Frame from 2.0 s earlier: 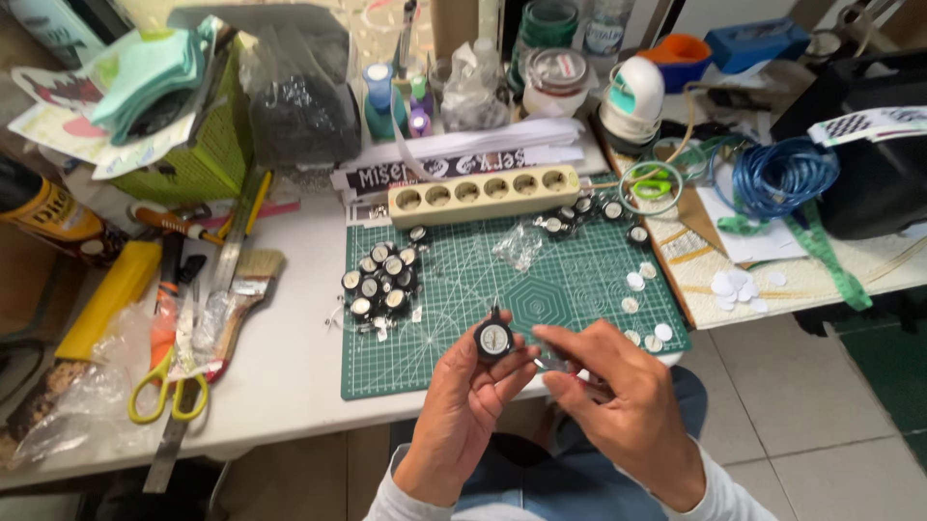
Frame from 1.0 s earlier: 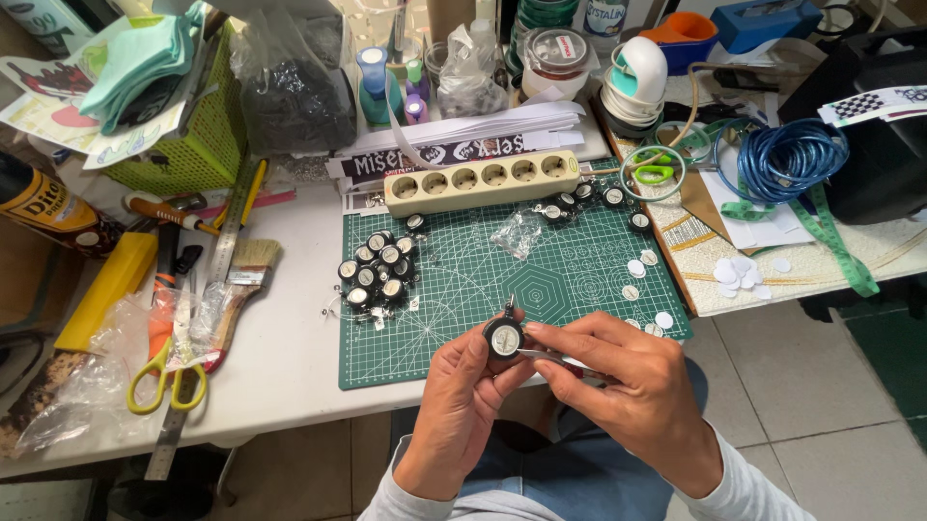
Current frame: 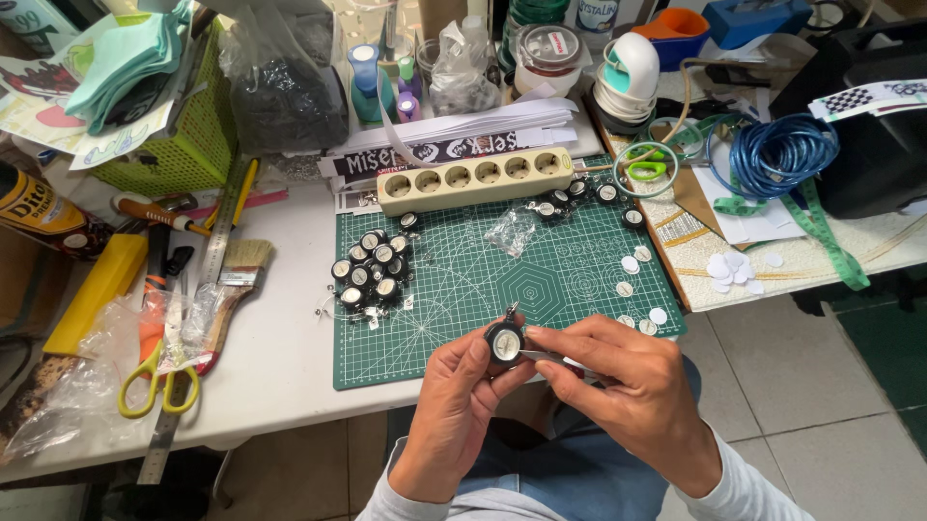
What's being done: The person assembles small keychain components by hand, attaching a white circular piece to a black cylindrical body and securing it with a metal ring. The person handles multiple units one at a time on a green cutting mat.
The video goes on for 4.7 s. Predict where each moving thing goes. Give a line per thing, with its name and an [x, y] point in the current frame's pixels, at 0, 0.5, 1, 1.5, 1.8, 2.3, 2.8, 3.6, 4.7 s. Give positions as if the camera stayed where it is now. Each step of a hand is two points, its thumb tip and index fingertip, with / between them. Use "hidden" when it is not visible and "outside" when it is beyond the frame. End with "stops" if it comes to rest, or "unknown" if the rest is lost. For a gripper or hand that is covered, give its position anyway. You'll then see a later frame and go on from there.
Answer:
black badge reel: [505, 342] [507, 344] [509, 348] [512, 351] [514, 354] [516, 358] [520, 363] stops
round white logo sticker: [507, 344] [509, 346] [511, 351] [514, 354] [516, 357] [517, 360] [521, 366] stops
left hand: [481, 335]/[517, 322] [486, 339]/[521, 323] [489, 339]/[527, 328] [490, 342]/[531, 332] [491, 342]/[533, 335] [496, 346]/[535, 336] [499, 355]/[535, 336] [503, 357]/[539, 343] [504, 361]/[532, 335]
right hand: [548, 367]/[540, 328] [551, 367]/[541, 330] [550, 369]/[541, 335] [552, 374]/[542, 338] [555, 374]/[544, 341] [557, 373]/[546, 340] [560, 374]/[546, 342] [562, 376]/[550, 347] [557, 370]/[551, 338]

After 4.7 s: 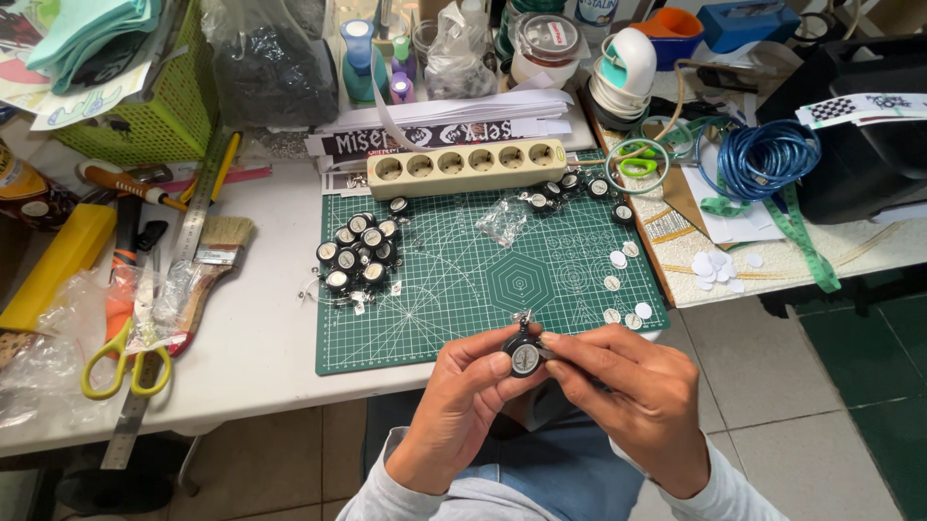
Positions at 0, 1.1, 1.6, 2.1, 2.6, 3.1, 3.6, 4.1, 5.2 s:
black badge reel: [524, 355] [530, 347] [533, 339] [535, 338] [535, 343] [527, 336] [521, 334] [523, 339] [519, 344]
round white logo sticker: [526, 357] [532, 350] [534, 342] [538, 340] [540, 344] [528, 337] [526, 337] [529, 342] hidden
red-handled thread snips: [574, 368] hidden hidden hidden hidden [699, 255] [727, 248] [758, 241] [758, 241]
left hand: [504, 353]/[531, 327] [509, 342]/[535, 318] [512, 339]/[536, 314] [517, 338]/[537, 313] [522, 349]/[534, 313] [508, 349]/[522, 305] [507, 352]/[517, 301] [517, 363]/[518, 311] [522, 374]/[526, 321]
right hand: [558, 364]/[554, 331] [557, 356]/[559, 328] [565, 352]/[561, 324] [572, 355]/[561, 326] [574, 347]/[556, 326] [672, 255]/[697, 233] [719, 215]/[738, 198] [528, 368]/[541, 315] [527, 368]/[543, 338]

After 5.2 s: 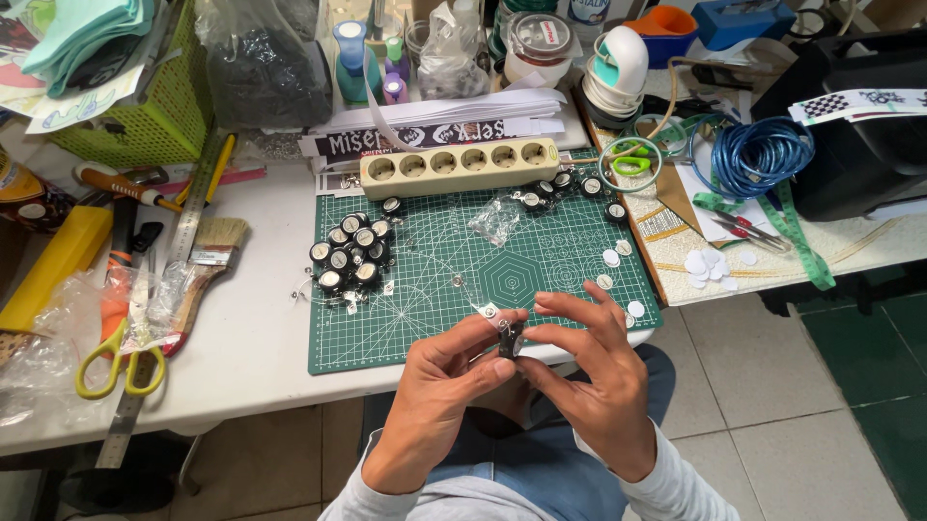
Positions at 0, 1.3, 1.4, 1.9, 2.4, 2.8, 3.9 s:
black badge reel: [508, 340] [501, 342] [499, 341] [496, 337] stops
left hand: [511, 369]/[516, 317] [502, 368]/[507, 322] [499, 367]/[504, 319] [496, 362]/[499, 314] [488, 354]/[493, 309] stops
right hand: [517, 364]/[531, 333] [515, 349]/[526, 332] [515, 348]/[526, 331] [511, 347]/[521, 333] [510, 345]/[518, 331] [514, 346]/[526, 313] [515, 350]/[534, 322]

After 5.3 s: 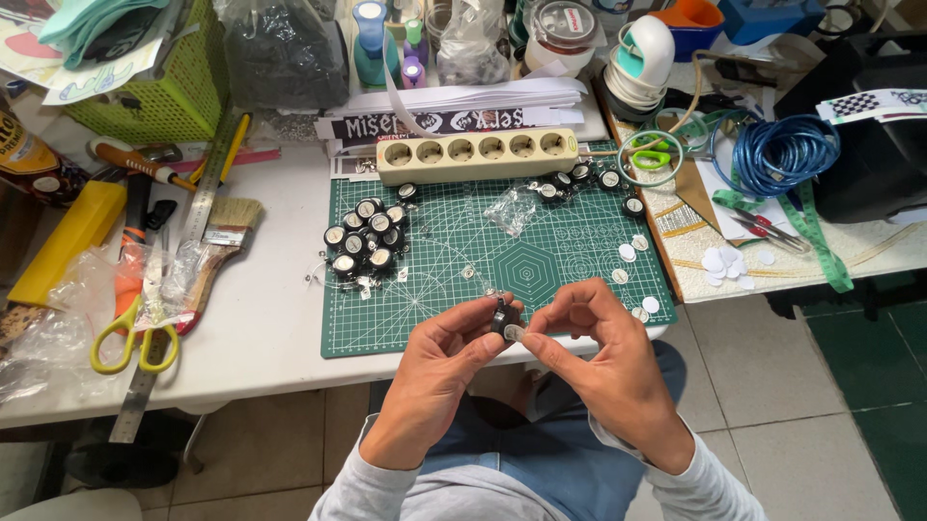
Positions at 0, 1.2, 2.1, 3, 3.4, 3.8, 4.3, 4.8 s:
black badge reel: [505, 321] [513, 309] [519, 321] [494, 293] stops
round white logo sticker: [513, 333] [532, 240] [548, 233] [518, 290] [506, 297] stops
left hand: [499, 338]/[505, 298] [509, 336]/[490, 300] [504, 335]/[509, 308] [476, 301]/[480, 275] stops
right hand: [531, 341]/[552, 313] [525, 316]/[524, 289] [530, 341]/[549, 275] [533, 292]/[530, 245] [522, 293]/[521, 242] [520, 295]/[517, 239] stops

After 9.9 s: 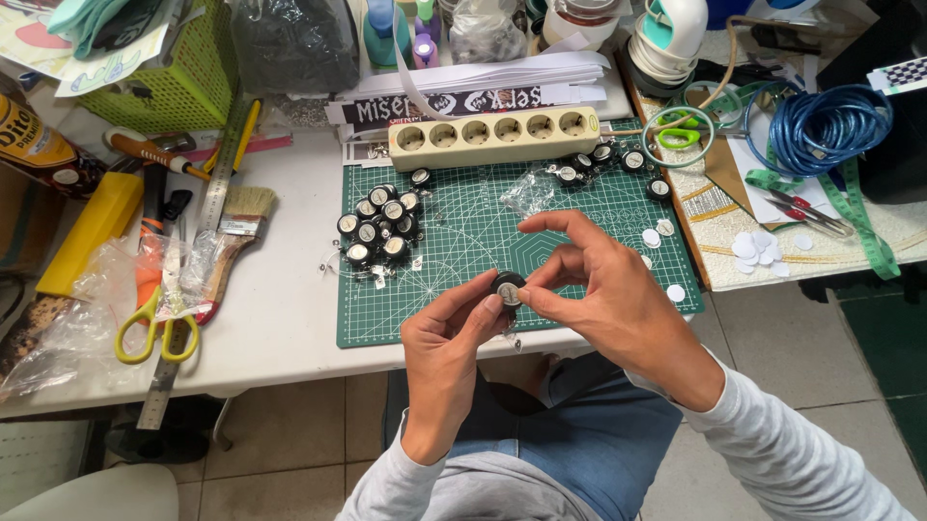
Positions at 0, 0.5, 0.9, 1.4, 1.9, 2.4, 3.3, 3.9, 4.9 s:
black badge reel: [508, 289] [508, 290] [509, 289] [509, 288] [507, 286] [506, 285] [503, 276] stops
round white logo sticker: [510, 294] [509, 292] [511, 292] [512, 293] [508, 290] [508, 288] [503, 277] stops
left hand: [494, 302]/[494, 273] [495, 303]/[494, 273] [498, 304]/[494, 274] [499, 305]/[495, 274] [498, 304]/[490, 274] [494, 299]/[490, 267] [490, 272]/[495, 259] [485, 272]/[491, 256] [495, 274]/[497, 265]
right hand: [524, 298]/[524, 233] [522, 294]/[523, 233] [523, 296]/[524, 234] [521, 295]/[524, 233] [524, 291]/[533, 230] [539, 290]/[526, 252] [516, 273]/[506, 256] [506, 274]/[500, 257] [507, 275]/[500, 267]

